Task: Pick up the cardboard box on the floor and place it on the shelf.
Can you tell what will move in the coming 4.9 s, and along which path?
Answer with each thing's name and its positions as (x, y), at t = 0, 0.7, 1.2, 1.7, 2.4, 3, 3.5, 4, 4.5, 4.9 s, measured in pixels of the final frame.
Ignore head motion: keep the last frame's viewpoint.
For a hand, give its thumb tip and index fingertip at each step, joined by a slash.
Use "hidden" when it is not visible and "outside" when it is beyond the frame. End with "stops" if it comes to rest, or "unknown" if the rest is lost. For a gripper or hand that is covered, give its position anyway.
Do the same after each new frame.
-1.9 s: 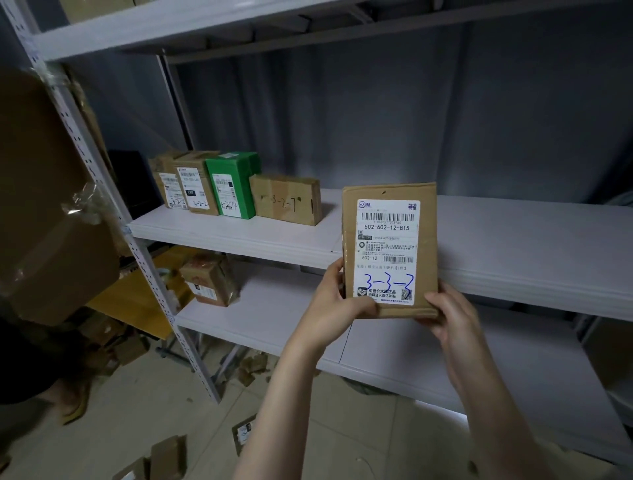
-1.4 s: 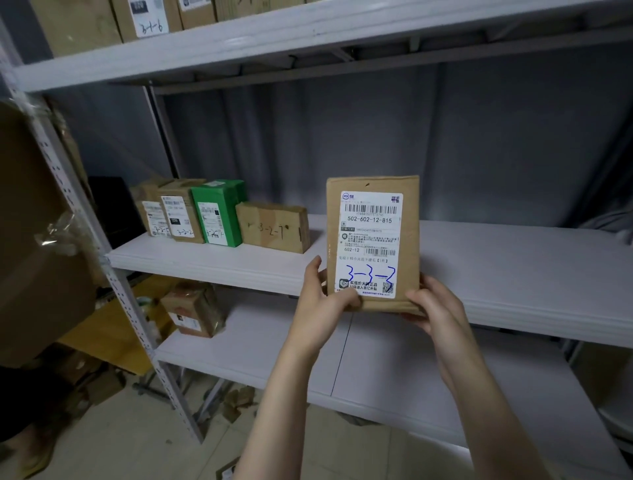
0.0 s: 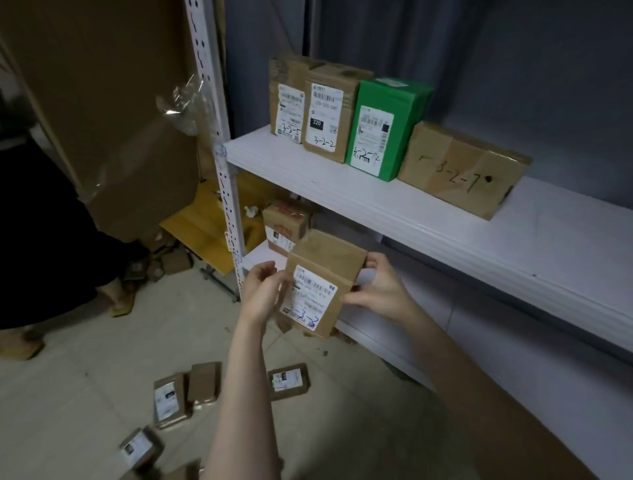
small cardboard box labeled 3-3-2: (321, 281) (335, 259) (330, 259) (326, 259) (326, 250) stops
small cardboard box with green tape: (288, 381) (288, 381) (288, 381) (288, 381) (288, 381) (288, 381) (288, 381) (288, 381) (283, 381) (276, 376)
left hand: (292, 274)/(279, 263) (287, 242)/(289, 240) (274, 231)/(277, 229) (281, 240)/(282, 238) (283, 266)/(285, 264) (271, 343)/(268, 340) (272, 382)/(266, 378) (261, 382)/(263, 383) (266, 387)/(266, 388) (252, 386)/(252, 388)
right hand: (335, 299)/(357, 258) (329, 261)/(353, 237) unknown

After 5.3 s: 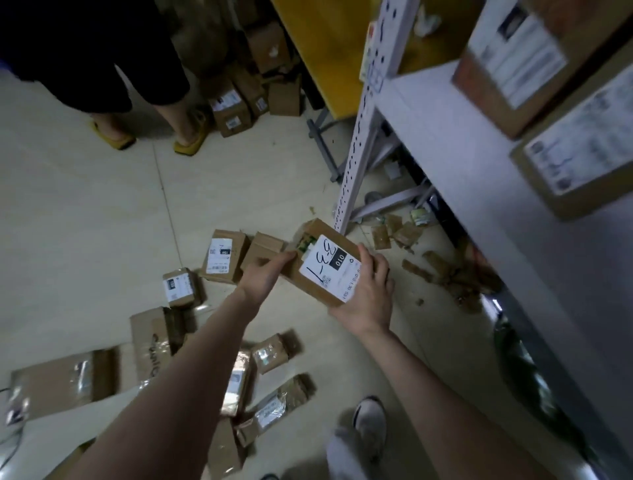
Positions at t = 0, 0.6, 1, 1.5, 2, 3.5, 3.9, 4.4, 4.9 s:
small cardboard box with green tape: (326, 263) outside hidden hidden hidden outside outside outside outside
left hand: (293, 251)/(292, 259) outside/(153, 417) unknown
right hand: (328, 306)/(360, 247) outside/(496, 411) unknown

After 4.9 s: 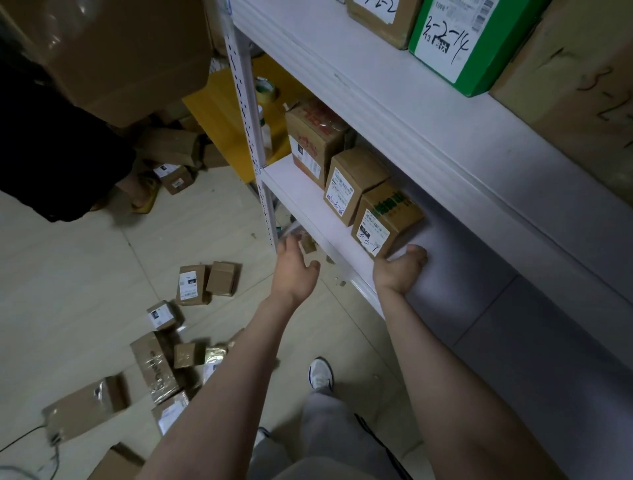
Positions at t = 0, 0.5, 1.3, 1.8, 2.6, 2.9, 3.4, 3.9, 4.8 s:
taped cardboard box marked 3-3-4: (156, 364) (156, 364) (156, 364) (156, 364) (152, 365) (123, 375) (34, 353) (38, 277) hidden
left hand: (314, 260)/(300, 234) (218, 326)/(197, 303) outside (39, 473)/(24, 474) (109, 443)/(114, 442) (70, 452)/(77, 451) outside outside unknown
right hand: (381, 255)/(406, 250) (277, 296)/(285, 286) (120, 415)/(111, 413) (95, 432)/(102, 407) (148, 400)/(170, 367) (122, 398)/(148, 368) outside/(89, 364) outside/(83, 350) unknown

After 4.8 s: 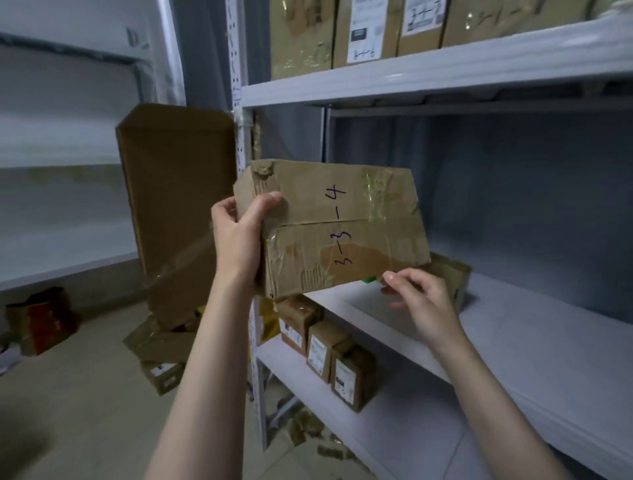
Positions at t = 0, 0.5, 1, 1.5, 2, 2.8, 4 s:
taped cardboard box marked 3-3-4: (334, 228) (376, 200) (368, 257) (376, 318) (364, 360) (369, 434) (383, 381)
left hand: (280, 190)/(253, 199) (321, 148)/(297, 136) (376, 216)/(378, 159) (410, 287)/(434, 221) (402, 342)/(424, 275) (358, 433)/(363, 385) (333, 398)/(330, 366)
right hand: (385, 273)/(381, 284) (467, 248)/(486, 238) (414, 270)/(453, 192) (412, 311)/(448, 213) (404, 350)/(427, 269) (397, 460)/(411, 417) (395, 399)/(430, 399)

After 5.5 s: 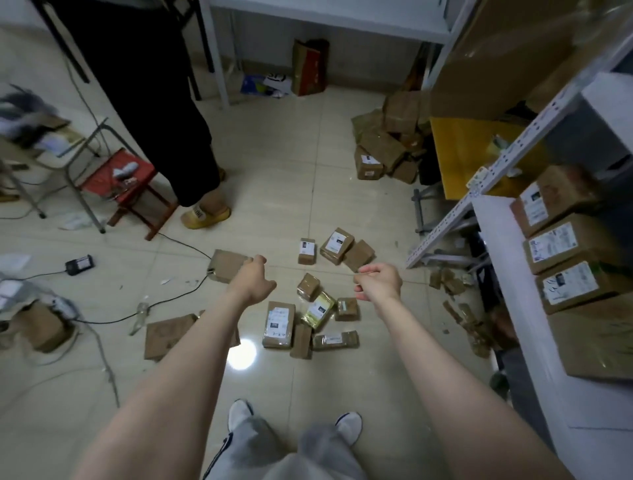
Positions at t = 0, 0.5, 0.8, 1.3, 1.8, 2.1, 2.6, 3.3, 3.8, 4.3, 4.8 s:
printed cardboard box labeled 3-2-11: (166, 336) (166, 336) (166, 336) (166, 336) (166, 336) (167, 332) (175, 336) (138, 277) (143, 288) (149, 248) (273, 178)
left hand: (272, 280)/(261, 260) (131, 299)/(120, 285) (110, 298)/(98, 290) (133, 294)/(128, 299) (144, 339)/(136, 344) (153, 340)/(148, 347) (151, 342)/(152, 349) (101, 303)/(106, 310) (41, 305)/(66, 311) (0, 228)/(31, 236) (134, 145)/(142, 128)
right hand: (358, 280)/(360, 273) (224, 267)/(222, 259) (185, 268)/(182, 261) (177, 282)/(176, 272) (182, 323)/(188, 314) (188, 327)/(192, 323) (181, 319)/(194, 322) (166, 256)/(177, 263) (192, 274)/(192, 256) (208, 275)/(227, 242) (375, 182)/(338, 185)

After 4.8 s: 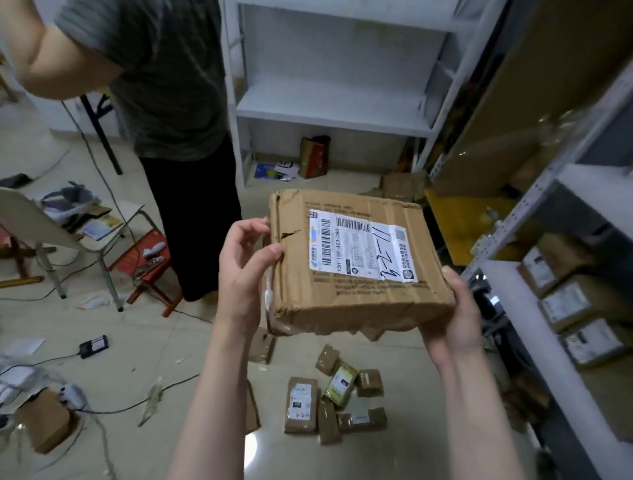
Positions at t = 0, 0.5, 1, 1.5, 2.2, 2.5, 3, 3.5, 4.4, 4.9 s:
printed cardboard box labeled 3-2-11: (356, 262) (624, 267) outside outside outside outside outside outside outside outside
left hand: (279, 247)/(272, 233) (588, 188)/(558, 177) outside outside outside outside outside outside outside outside
right hand: (439, 262)/(409, 266) outside outside outside outside outside outside outside outside outside

